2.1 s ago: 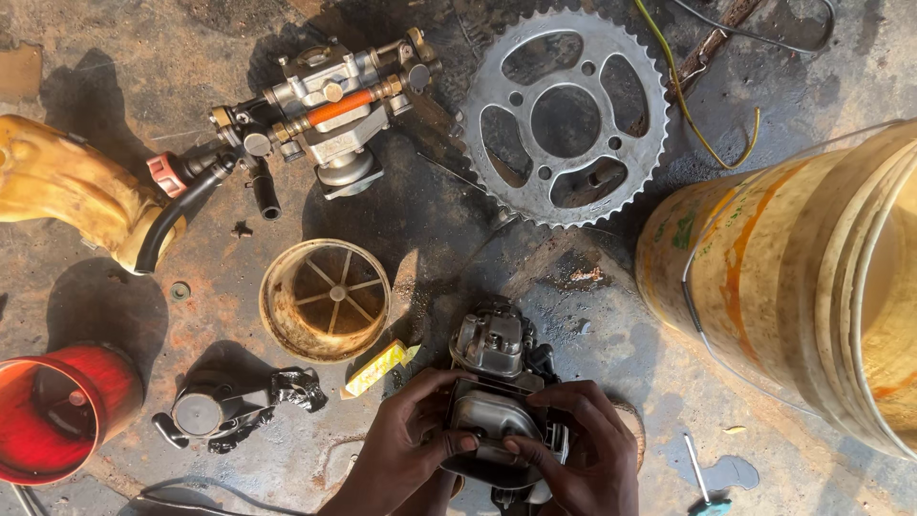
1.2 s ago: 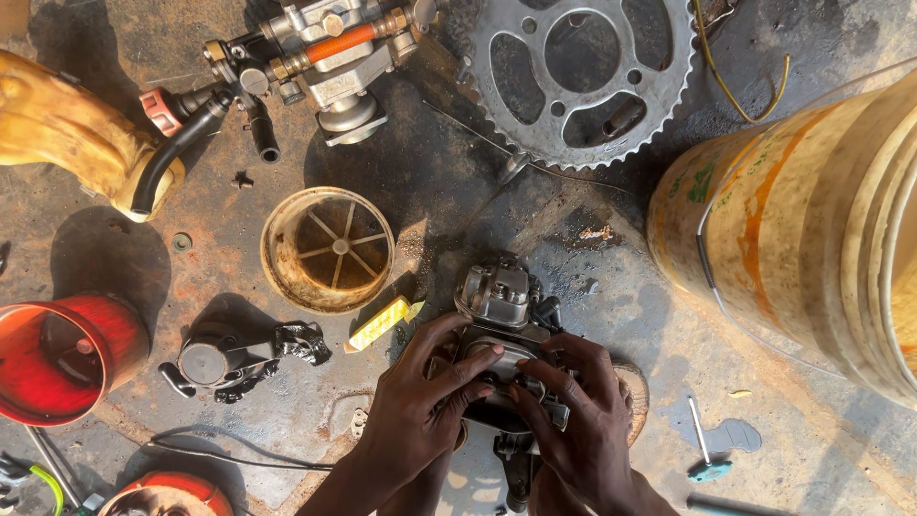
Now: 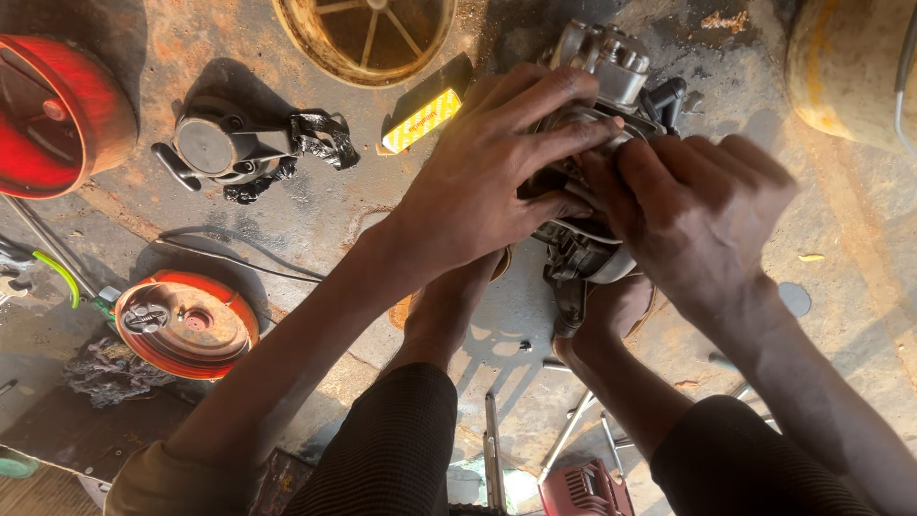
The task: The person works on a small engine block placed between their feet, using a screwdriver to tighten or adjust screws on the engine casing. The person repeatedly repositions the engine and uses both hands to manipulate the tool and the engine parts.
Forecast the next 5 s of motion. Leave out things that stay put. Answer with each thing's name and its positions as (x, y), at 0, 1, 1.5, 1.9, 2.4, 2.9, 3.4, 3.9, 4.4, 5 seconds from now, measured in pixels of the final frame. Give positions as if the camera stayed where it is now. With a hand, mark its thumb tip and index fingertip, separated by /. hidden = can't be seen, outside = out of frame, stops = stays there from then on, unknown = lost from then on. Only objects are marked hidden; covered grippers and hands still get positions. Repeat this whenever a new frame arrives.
small metal engine block: (596, 165) (582, 172) (575, 174) stops
left hand: (576, 214)/(608, 126) (568, 206)/(601, 125) (565, 211)/(599, 123) (566, 218)/(598, 123) (558, 174)/(554, 153) (558, 171)/(553, 154) (559, 174)/(558, 153) (561, 171)/(558, 153) (559, 175)/(555, 151) (561, 176)/(552, 159)
right hand: (587, 161)/(625, 178) (623, 187)/(610, 170) (613, 185)/(601, 167) (612, 179)/(605, 169) (601, 187)/(613, 157) (602, 177)/(606, 156) (602, 176)/(608, 154) (603, 171)/(606, 157) (595, 173)/(613, 163) (597, 186)/(601, 162)

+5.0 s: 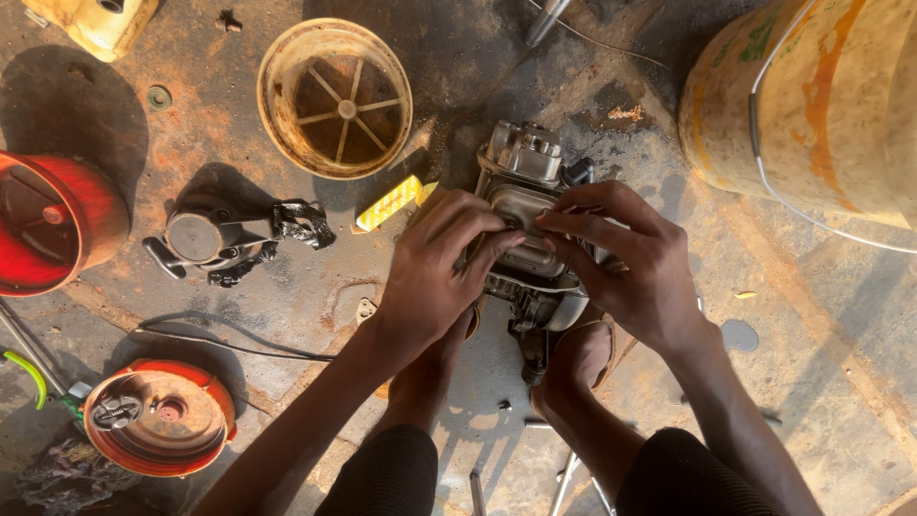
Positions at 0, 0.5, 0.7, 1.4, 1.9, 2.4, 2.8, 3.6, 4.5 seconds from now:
teal T-handle screwdriver: (696, 312) (696, 312) (696, 312) (696, 312) (696, 312) (696, 312) (696, 312) (696, 312) (703, 339)
left hand: (516, 238)/(507, 226) (513, 254)/(511, 214) (518, 239)/(508, 233) (507, 246)/(511, 222) (515, 246)/(508, 226) (522, 238)/(508, 225) (506, 248)/(518, 222) (520, 239)/(516, 214) (488, 234)/(505, 212)
right hand: (545, 244)/(544, 225) (547, 243)/(544, 228) (544, 238)/(554, 223) (543, 251)/(553, 225) (545, 244)/(546, 230) (538, 231)/(554, 223) (541, 238)/(559, 224) (540, 234)/(561, 225) (689, 356)/(722, 358)

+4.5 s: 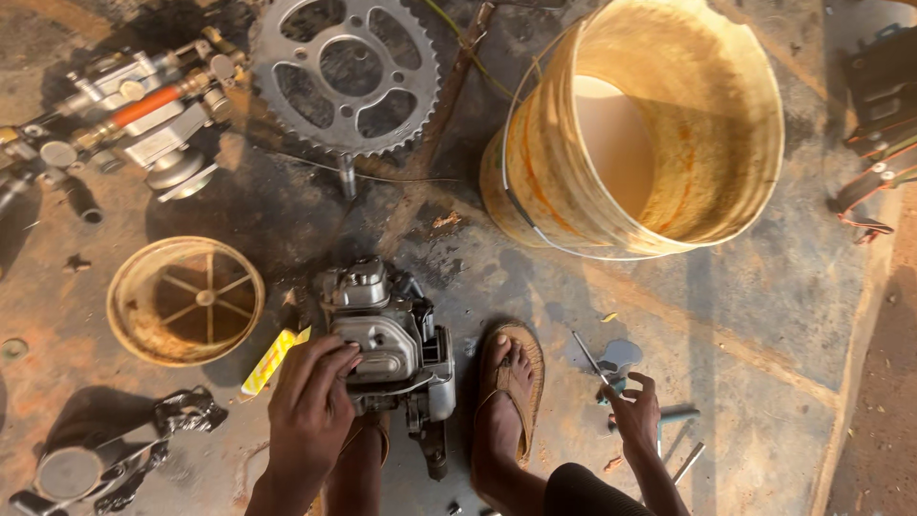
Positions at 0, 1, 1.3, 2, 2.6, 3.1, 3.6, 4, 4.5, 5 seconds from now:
small metal engine block: (384, 351) (370, 374) (351, 386) (345, 382) (364, 368) (334, 387) (330, 383) (336, 382) (346, 359) (356, 365)
teal T-handle screwdriver: (599, 370) (486, 409) outside (74, 513) (181, 506) outside outside outside (186, 492) (224, 489)
left hand: (346, 368)/(349, 347) (348, 381)/(345, 359) (343, 394)/(345, 366) (344, 390)/(347, 365) (347, 407)/(360, 373) (344, 424)/(335, 423) (337, 439)/(337, 419) (340, 444)/(334, 418) (343, 416)/(333, 394) (350, 419)/(332, 384)
right hand: (606, 388)/(633, 377) (566, 403)/(550, 373) (411, 465)/(352, 430) (357, 465)/(261, 425) (384, 515)/(315, 505) outside/(335, 484) (347, 514)/(332, 470) (343, 512)/(325, 473) (350, 456)/(296, 470) (346, 496)/(285, 472)

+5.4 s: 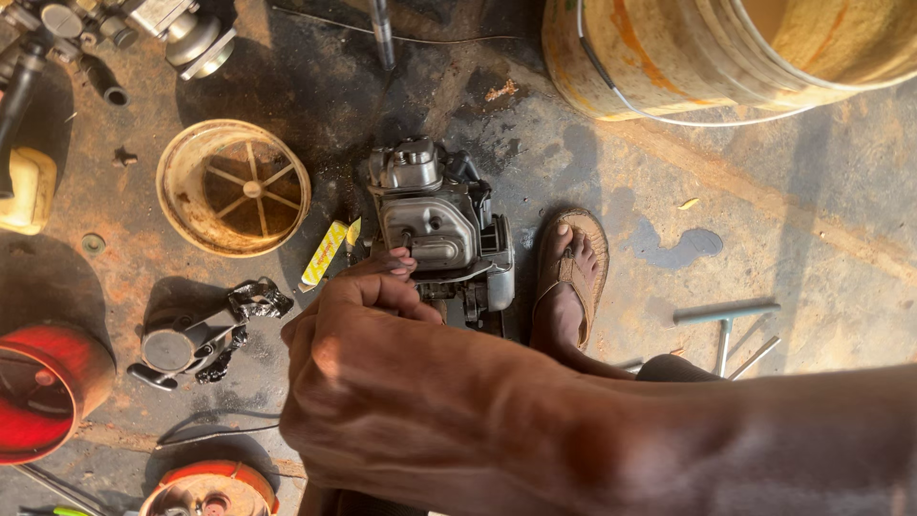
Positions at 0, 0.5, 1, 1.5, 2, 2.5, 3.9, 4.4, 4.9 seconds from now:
small metal engine block: (434, 236) (444, 227) (437, 190) (433, 184) (439, 234) (439, 222) (410, 148) (416, 168) (448, 222)
teal T-handle screwdriver: (404, 272) hidden hidden hidden (400, 263) (406, 244) hidden (409, 229) (446, 247)
left hand: (451, 302)/(425, 253) (442, 254)/(431, 199) (426, 223)/(427, 184) (420, 219)/(417, 190) (444, 273)/(421, 195) (443, 246)/(423, 184) (444, 253)/(422, 191) (436, 243)/(419, 191) (447, 257)/(428, 189)
right hand: (345, 378)/(354, 355) (357, 361)/(340, 352) (379, 341)/(335, 346) (379, 339)/(305, 363) (368, 360)/(356, 350) (358, 355)/(401, 331) (488, 278)/(483, 255) (445, 264)/(454, 272) (360, 378)/(369, 372)

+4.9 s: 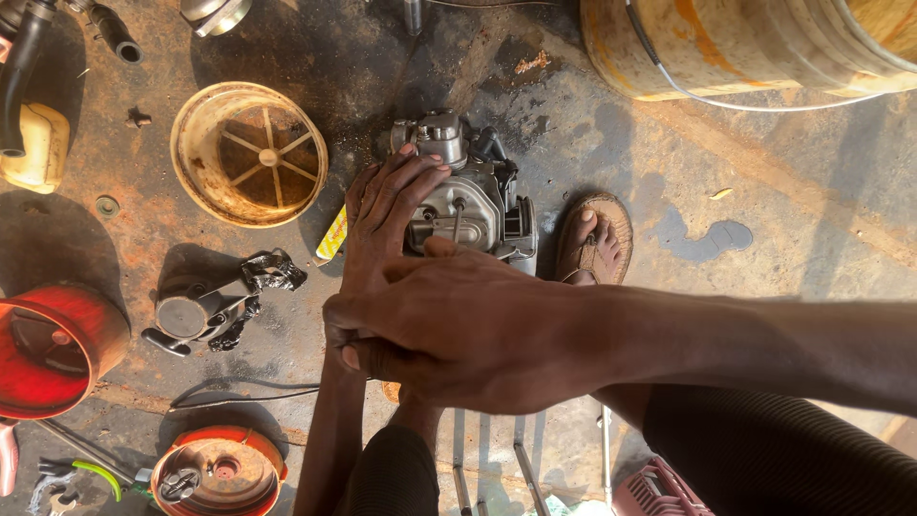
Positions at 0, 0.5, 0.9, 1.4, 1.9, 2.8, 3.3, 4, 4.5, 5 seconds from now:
small metal engine block: (458, 209) (456, 209) (448, 189) (450, 208) (447, 224) (428, 241) (425, 241) (409, 207) stops
teal T-handle screwdriver: (456, 234) (458, 234) (414, 362) (428, 360) (319, 307) (319, 307) (324, 310) (298, 318) (398, 263) (414, 256)
left hand: (457, 246)/(438, 176) (455, 241)/(440, 173) (457, 253)/(435, 175) (451, 258)/(430, 171) (459, 278)/(429, 178) (304, 318)/(280, 306) (327, 321)/(318, 321) (327, 321)/(311, 294) (411, 272)/(400, 249) (432, 265)/(411, 229)
right hand: (368, 376)/(377, 368) (409, 350)/(404, 319) (449, 341)/(433, 322) (481, 312)/(416, 301) (486, 218)/(437, 215) (482, 211)/(462, 208) (486, 220)/(442, 215) (338, 460)/(313, 298) (426, 330)/(315, 243) (450, 305)/(336, 254)

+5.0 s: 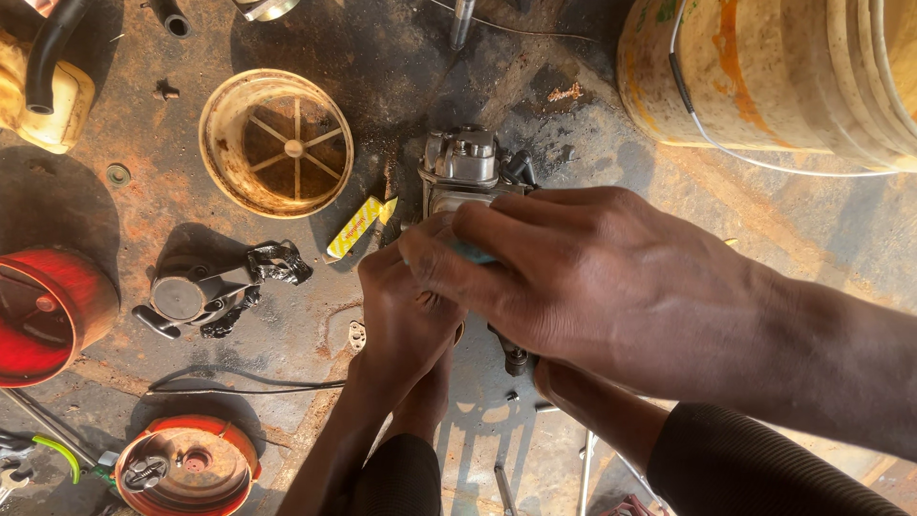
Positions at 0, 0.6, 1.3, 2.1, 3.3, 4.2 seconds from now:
small metal engine block: (470, 198) (478, 207) (484, 215) (484, 215) (475, 242) (441, 245)
teal T-handle screwdriver: (470, 251) (441, 316) hidden hidden (436, 324) (558, 182)
left hand: (478, 263)/(464, 225) (504, 274)/(503, 237) (499, 278)/(503, 231) (497, 247)/(501, 183) (497, 267)/(486, 218) (177, 498)/(174, 499)
right hand: (510, 302)/(419, 234) (553, 349)/(414, 332) (471, 329)/(438, 283) (463, 344)/(524, 325) (411, 328)/(405, 314) (530, 202)/(525, 196)

